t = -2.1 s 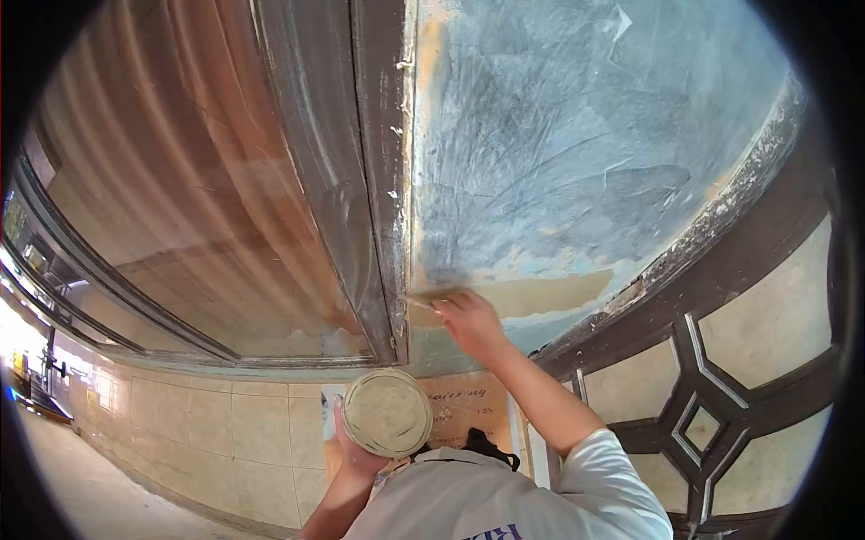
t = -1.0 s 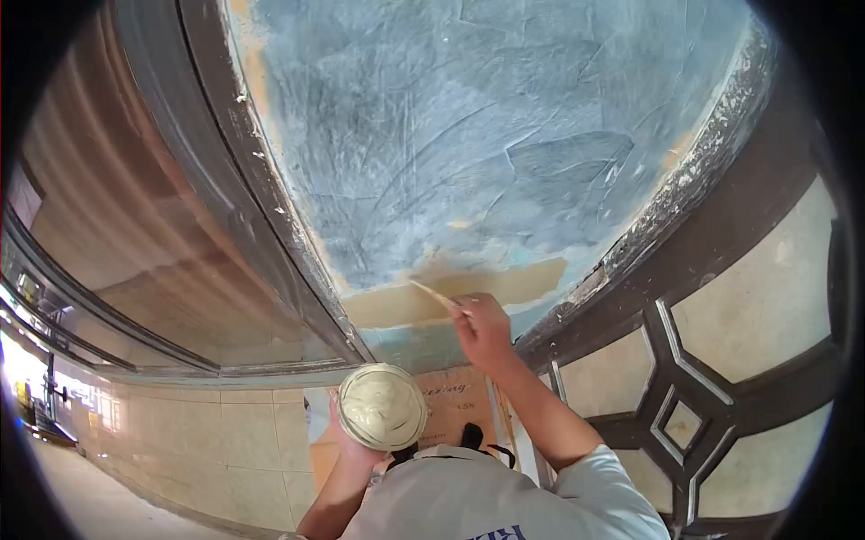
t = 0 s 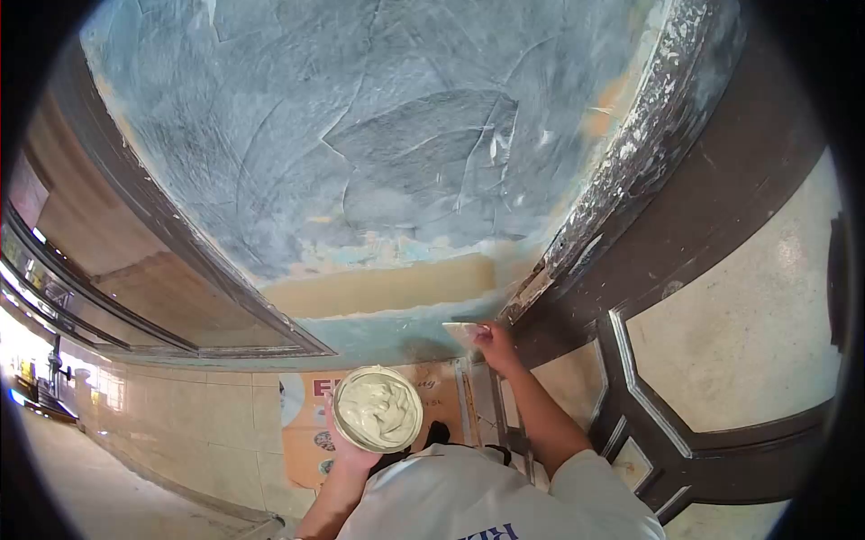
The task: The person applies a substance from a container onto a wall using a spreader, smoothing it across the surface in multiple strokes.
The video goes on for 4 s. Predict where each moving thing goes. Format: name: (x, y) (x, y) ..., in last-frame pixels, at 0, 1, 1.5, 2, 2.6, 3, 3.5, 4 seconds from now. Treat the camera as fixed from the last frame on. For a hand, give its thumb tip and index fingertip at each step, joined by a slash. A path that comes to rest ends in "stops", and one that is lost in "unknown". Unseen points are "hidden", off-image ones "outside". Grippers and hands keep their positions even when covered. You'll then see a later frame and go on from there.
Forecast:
round tub of cream putty: (377, 410) (387, 400) (380, 395) (376, 392) (331, 390) (311, 389) (275, 391) (268, 385)
putty-covered red spreader: (464, 332) (479, 304) (487, 279) (457, 285) (434, 284) (388, 317) (340, 314) (309, 318)
left hand: (328, 395)/(370, 375) (336, 385)/(380, 365) (330, 377)/(375, 359) (326, 370)/(371, 355) (285, 367)/(327, 354) (269, 368)/(305, 355) (239, 374)/(272, 360) (234, 370)/(266, 356)
right hand: (476, 334)/(476, 327) (497, 310)/(493, 304) (510, 288)/(502, 276) (480, 297)/(471, 288) (451, 299)/(443, 285) (401, 319)/(390, 310) (355, 324)/(345, 314) (320, 328)/(311, 320)

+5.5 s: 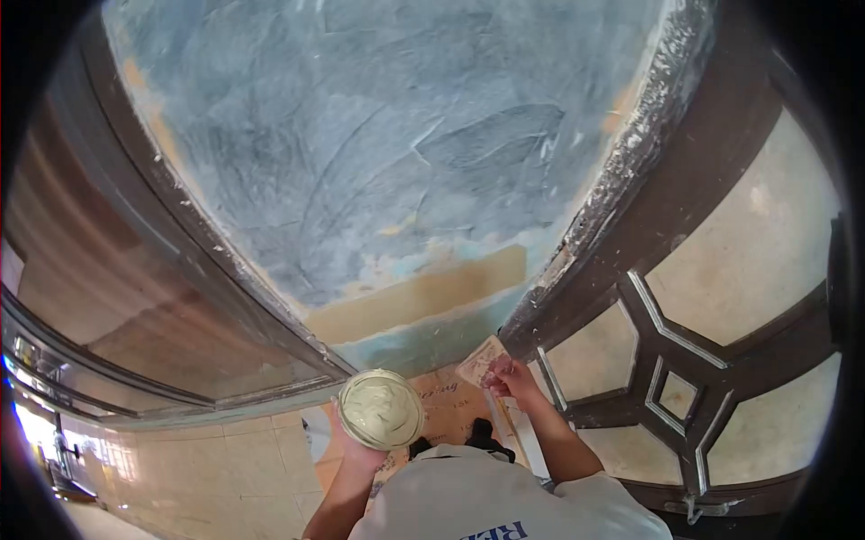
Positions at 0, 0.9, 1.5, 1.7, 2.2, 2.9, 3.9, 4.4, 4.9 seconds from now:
round tub of cream putty: (380, 410) (434, 400) (460, 377) (460, 376) (445, 379) (459, 371) (433, 370) stops
putty-covered red spreader: (485, 364) (510, 296) (513, 310) (513, 299) (488, 328) (488, 311) (495, 322) (484, 324) (475, 324)
left hand: (333, 399)/(369, 379) (387, 394)/(421, 368) (415, 369)/(446, 346) (415, 367)/(447, 345) (397, 375)/(428, 350) (403, 360)/(441, 334) (374, 358)/(420, 326) stops
right hand: (495, 366)/(494, 366) (521, 292)/(515, 297) (519, 307)/(513, 313) (523, 295)/(517, 301) (504, 332)/(502, 332) (510, 335)/(503, 317) (503, 307)/(496, 294) (477, 307)/(479, 292) (468, 303)/(475, 288)

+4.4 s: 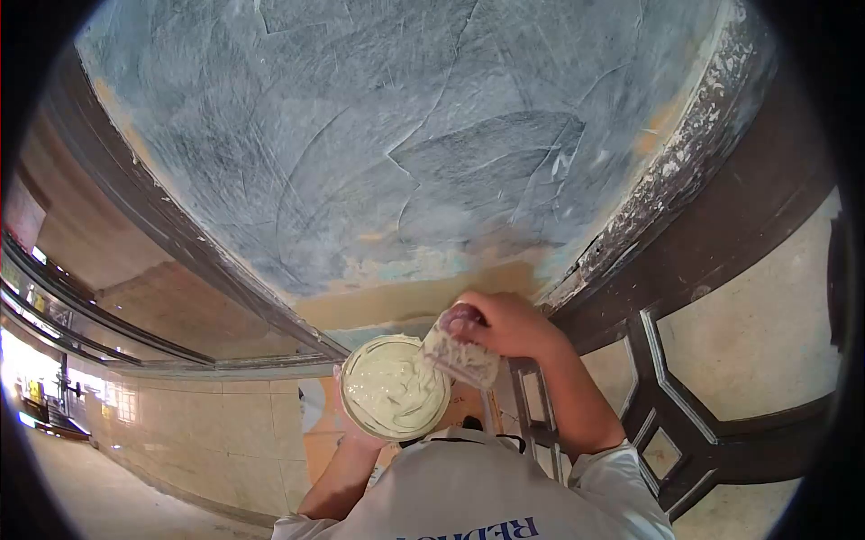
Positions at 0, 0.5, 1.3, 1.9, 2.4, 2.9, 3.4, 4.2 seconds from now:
round tub of cream putty: (395, 387) (392, 383) (381, 389) (376, 400) (365, 411) (394, 428) (409, 435) (398, 416)
putty-covered red spreader: (461, 348) (452, 346) (512, 335) (467, 351) (439, 353) (434, 354) (463, 367) (518, 297)
left hand: (338, 366)/(388, 344) (334, 362)/(386, 341) (317, 370)/(375, 344) (312, 385)/(368, 353) (301, 408)/(346, 368) (327, 409)/(387, 382) (350, 408)/(412, 392) (340, 402)/(387, 379)
right hand: (455, 331)/(463, 312) (447, 323)/(462, 306) (496, 303)/(477, 315) (476, 348)/(489, 329) (448, 396)/(444, 394) (457, 405)/(445, 405) (490, 377)/(493, 364) (536, 298)/(527, 303)

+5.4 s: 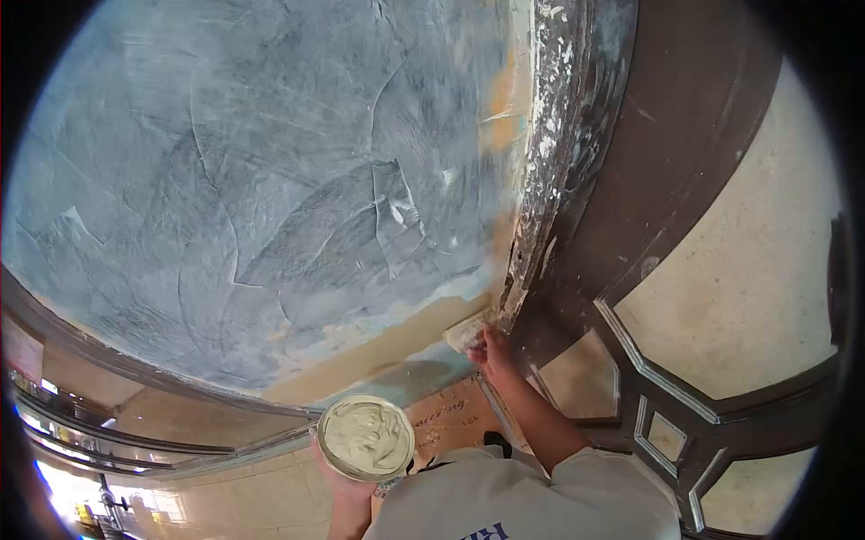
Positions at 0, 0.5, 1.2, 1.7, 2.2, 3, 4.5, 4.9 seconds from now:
round tub of cream putty: (365, 437) (365, 438) (371, 443) (373, 447) (373, 450) (378, 449) (385, 451) (386, 454)
putty-covered red spreader: (469, 332) (470, 324) (479, 344) (474, 344) (470, 353) (450, 332) (481, 347) (476, 318)
left hand: (319, 438)/(344, 408) (324, 435)/(345, 406) (315, 438)/(350, 410) (320, 441)/(353, 415) (323, 447)/(353, 420) (329, 445)/(362, 417) (331, 449)/(364, 421) (334, 454)/(366, 427)
right hand: (488, 326)/(481, 334) (489, 320)/(480, 328) (493, 334)/(487, 344) (486, 340)/(480, 348) (484, 348)/(479, 356) (462, 330)/(458, 335) (490, 345)/(486, 350) (490, 317)/(484, 324)

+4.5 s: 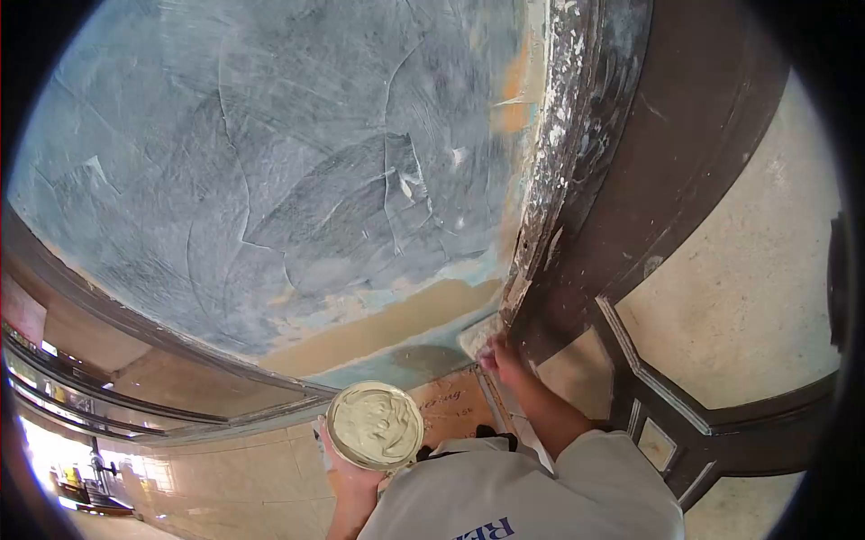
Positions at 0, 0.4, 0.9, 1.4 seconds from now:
round tub of cream putty: (374, 427) (375, 430) (382, 437) (378, 449)
putty-covered red spreader: (481, 336) (478, 305) (469, 314) (477, 311)
left hand: (321, 418)/(357, 394) (324, 425)/(358, 401) (329, 432)/(365, 406) (328, 447)/(358, 421)
right hand: (490, 334)/(486, 340) (492, 306)/(486, 312) stops

